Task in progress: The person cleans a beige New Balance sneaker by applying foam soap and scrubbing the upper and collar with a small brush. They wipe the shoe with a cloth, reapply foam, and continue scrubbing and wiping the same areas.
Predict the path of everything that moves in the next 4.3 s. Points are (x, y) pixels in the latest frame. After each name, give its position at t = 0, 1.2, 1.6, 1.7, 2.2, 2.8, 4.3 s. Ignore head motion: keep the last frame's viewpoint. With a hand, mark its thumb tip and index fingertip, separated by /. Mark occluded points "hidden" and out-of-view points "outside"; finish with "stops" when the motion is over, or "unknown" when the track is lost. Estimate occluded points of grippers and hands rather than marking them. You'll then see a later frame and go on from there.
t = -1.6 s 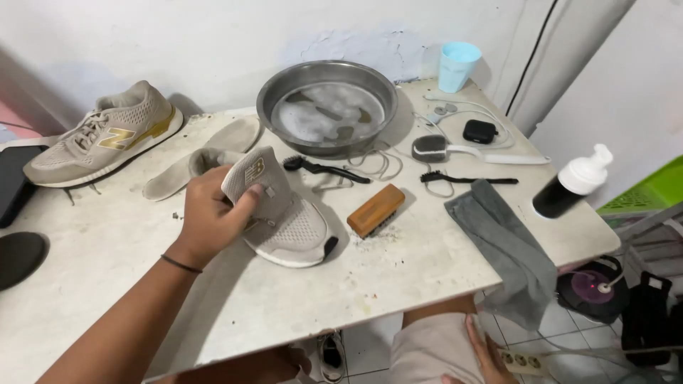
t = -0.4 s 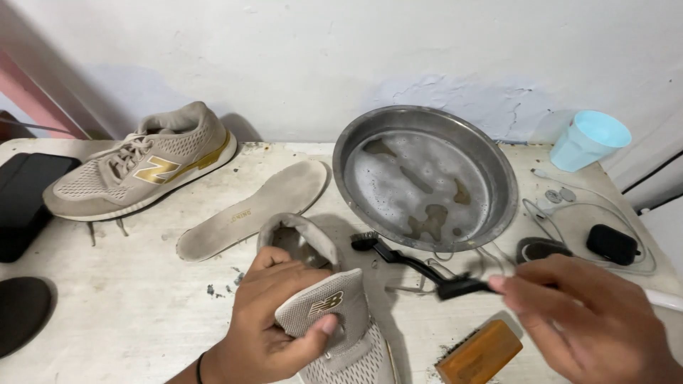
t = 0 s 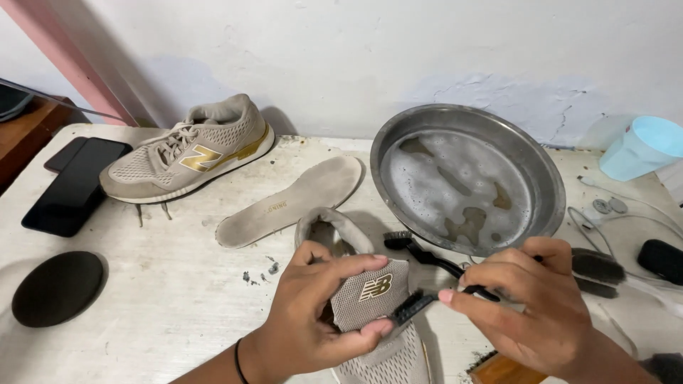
unlaced beige sneaker: (363, 315) (363, 301) (349, 287) (345, 282) (328, 265) (369, 305) (369, 309)
small black detailing brush: (459, 293) (466, 292) (518, 230) (524, 213) (525, 196) (517, 211) (584, 189)
left hand: (393, 326)/(379, 261) (357, 303)/(381, 260) (352, 310)/(359, 274) unknown
right hand: (463, 293)/(443, 295) (456, 301)/(443, 303) (503, 254)/(491, 232) (515, 244)/(505, 211) (520, 214)/(507, 206) (523, 217)/(507, 215) (581, 198)/(571, 182)

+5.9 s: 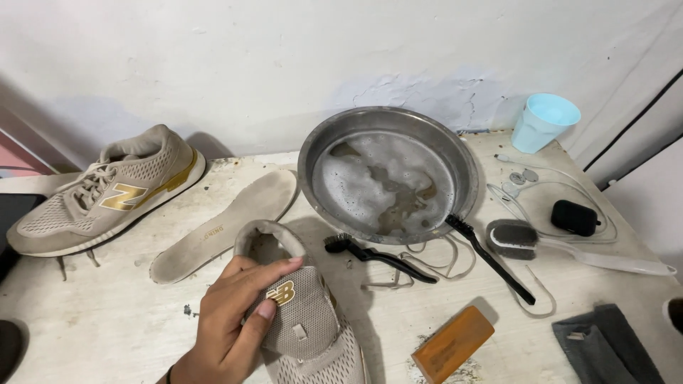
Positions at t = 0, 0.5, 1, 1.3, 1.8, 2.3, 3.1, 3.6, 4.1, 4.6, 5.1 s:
unlaced beige sneaker: (299, 320) (288, 333) (278, 329) (279, 333) (281, 328) (293, 323) (286, 326) (285, 328) (292, 323) (295, 318) (301, 326)
small black detailing brush: (491, 259) (491, 259) (491, 259) (491, 259) (491, 259) (491, 259) (474, 229) (366, 290) (365, 293) (369, 272) (360, 306)
black foam soap bottle with white pump: (676, 314) (370, 310) (344, 345) (359, 309) (560, 152) (490, 157) (476, 157) stops
left hand: (269, 299)/(295, 262) (248, 296)/(282, 259) (258, 291)/(285, 265) (259, 291)/(286, 265) (249, 296)/(279, 262) (253, 298)/(284, 267) (255, 291)/(289, 277) (258, 301)/(292, 280) (268, 303)/(300, 280) (270, 306)/(300, 280) (278, 315)/(310, 291)

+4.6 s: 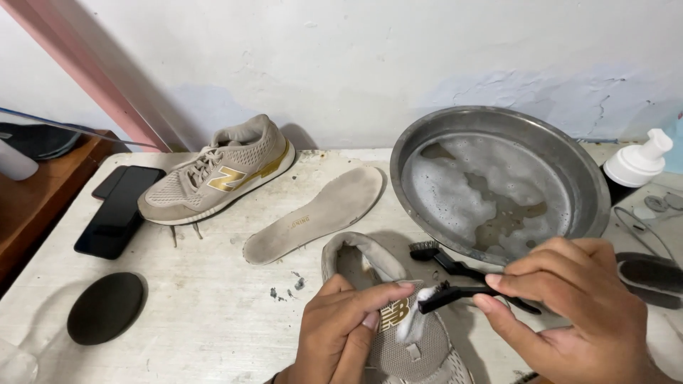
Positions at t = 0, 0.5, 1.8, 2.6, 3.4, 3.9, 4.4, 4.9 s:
unlaced beige sneaker: (397, 329) (405, 339) (419, 345) (406, 342) (415, 341) (411, 342) (416, 340) (421, 344)
small black detailing brush: (478, 291) (468, 328) (484, 319) (472, 337) (492, 311) (476, 329) (490, 313) (496, 289)
left hand: (371, 310)/(404, 288) (381, 322)/(416, 303) (390, 317)/(418, 293) (381, 313)/(411, 297) (381, 312)/(409, 302) (382, 313)/(409, 307) (384, 314)/(412, 298) (387, 319)/(416, 297)
right hand: (460, 316)/(480, 307) (462, 319)/(484, 316) (477, 322)/(501, 315) (463, 327)/(489, 324) (466, 323)/(494, 325) (469, 318)/(498, 319) (477, 305)/(504, 310) (480, 308)/(504, 309)

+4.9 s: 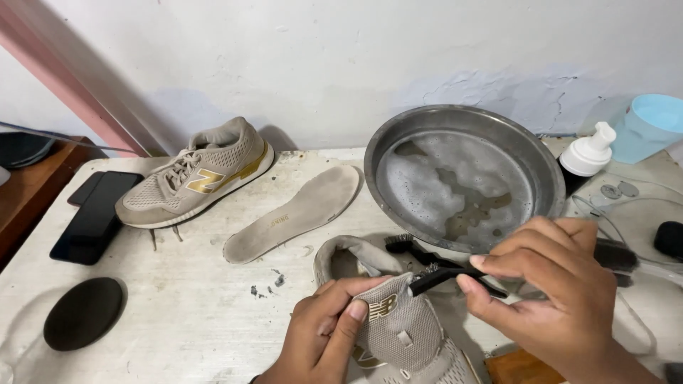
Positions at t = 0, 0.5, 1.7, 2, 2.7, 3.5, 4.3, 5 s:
unlaced beige sneaker: (393, 325) (391, 326) (396, 328) (396, 331) (397, 329) (398, 332) (399, 339) (397, 338)
small black detailing brush: (461, 272) (454, 290) (459, 288) (450, 299) (459, 278) (455, 290) (447, 303) (443, 302)
left hand: (360, 303)/(388, 283) (361, 304)/(389, 287) (372, 315)/(394, 282) (371, 312)/(393, 284) (372, 311)/(392, 282) (375, 316)/(398, 290) (377, 320)/(396, 301) (379, 321)/(394, 291)
right hand: (447, 290)/(467, 289) (439, 295)/(465, 297) (442, 302)/(464, 299) (450, 297)/(466, 292) (445, 292)/(462, 289) (447, 296)/(457, 286) (439, 303)/(455, 297) (427, 305)/(447, 300)

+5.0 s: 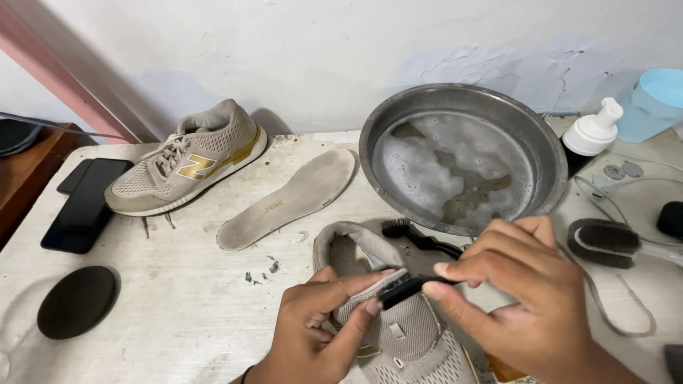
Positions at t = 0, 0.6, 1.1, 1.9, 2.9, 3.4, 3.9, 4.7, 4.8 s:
small black detailing brush: (438, 281) (438, 276) (437, 273) (453, 262) (452, 270) (436, 283) (431, 289) (456, 259) (430, 297)
wooden block brush: (519, 362) (519, 362) (519, 362) (519, 362) (519, 362) (516, 359) (515, 363) (539, 338) (559, 339)
right hand: (421, 284)/(442, 278) (429, 274)/(445, 269) (425, 278)/(441, 270) (431, 278)/(447, 269) (426, 279)/(452, 277) (418, 280)/(446, 280) (422, 286)/(448, 282) (438, 278)/(463, 268) (416, 292)/(443, 284)

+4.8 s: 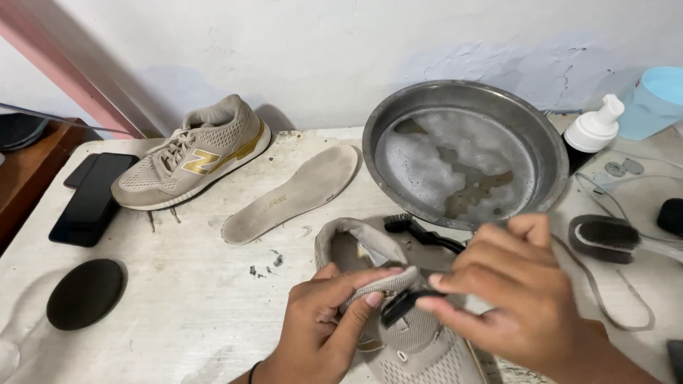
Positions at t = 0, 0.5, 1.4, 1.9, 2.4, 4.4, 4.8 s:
unlaced beige sneaker: (397, 314) (394, 317) (403, 323) (401, 318) (382, 316) (368, 321) (357, 323)
small black detailing brush: (435, 294) (438, 284) (458, 267) (442, 277) (587, 181) (495, 289) (495, 289)
gray cleaning cloth: (676, 357) (676, 357) hidden hidden hidden (656, 337) (364, 289)
wooden block brush: (566, 335) (553, 338) (553, 338) (553, 338) (553, 338) (553, 338) (549, 348)
left hand: (378, 294)/(397, 270) (376, 292)/(395, 269) (385, 298)/(401, 272) (380, 301)/(398, 273) (360, 268)/(373, 236) (353, 271)/(372, 252) (341, 284)/(324, 300)
right hand: (422, 289)/(449, 281) (428, 282)/(457, 274) (439, 264)/(469, 263) (427, 278)/(450, 272) (569, 179)/(572, 177) (488, 376)/(521, 325) (354, 292)/(347, 233)

